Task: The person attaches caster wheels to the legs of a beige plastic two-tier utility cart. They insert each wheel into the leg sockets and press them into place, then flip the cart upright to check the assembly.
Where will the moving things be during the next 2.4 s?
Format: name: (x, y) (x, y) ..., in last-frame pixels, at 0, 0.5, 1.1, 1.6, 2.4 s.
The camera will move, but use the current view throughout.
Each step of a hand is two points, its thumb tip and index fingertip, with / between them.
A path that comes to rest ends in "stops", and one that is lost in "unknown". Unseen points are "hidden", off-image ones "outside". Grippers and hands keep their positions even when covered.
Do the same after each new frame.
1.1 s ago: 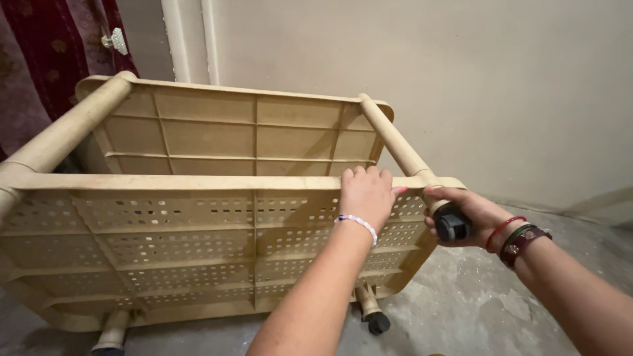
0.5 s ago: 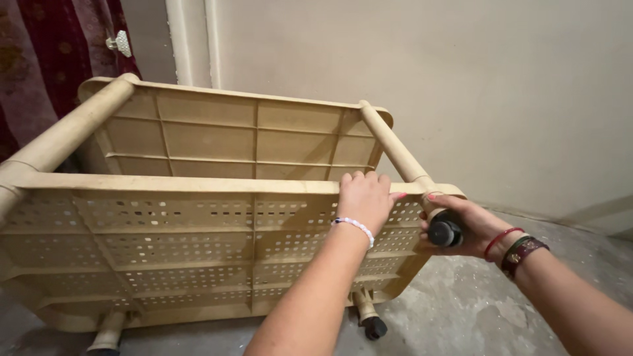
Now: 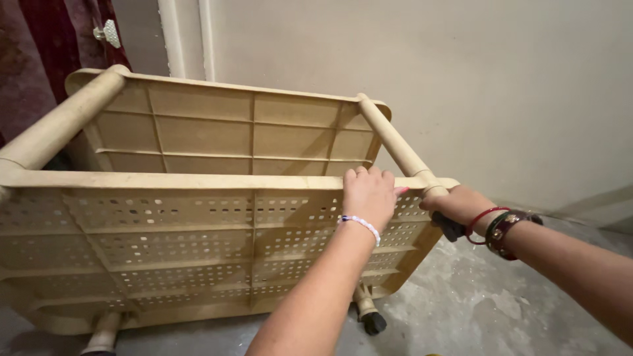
beige plastic two-tier cart: (240, 192) (240, 191) (242, 189) (244, 191) (201, 202)
left hand: (404, 187)/(381, 186) (403, 189)/(382, 185) (402, 188)/(381, 184) (397, 195)/(368, 186) (295, 196)/(305, 187)
right hand: (422, 203)/(433, 216) (421, 194)/(423, 204) (419, 190)/(423, 206) (428, 198)/(435, 214) (312, 112)/(312, 81)

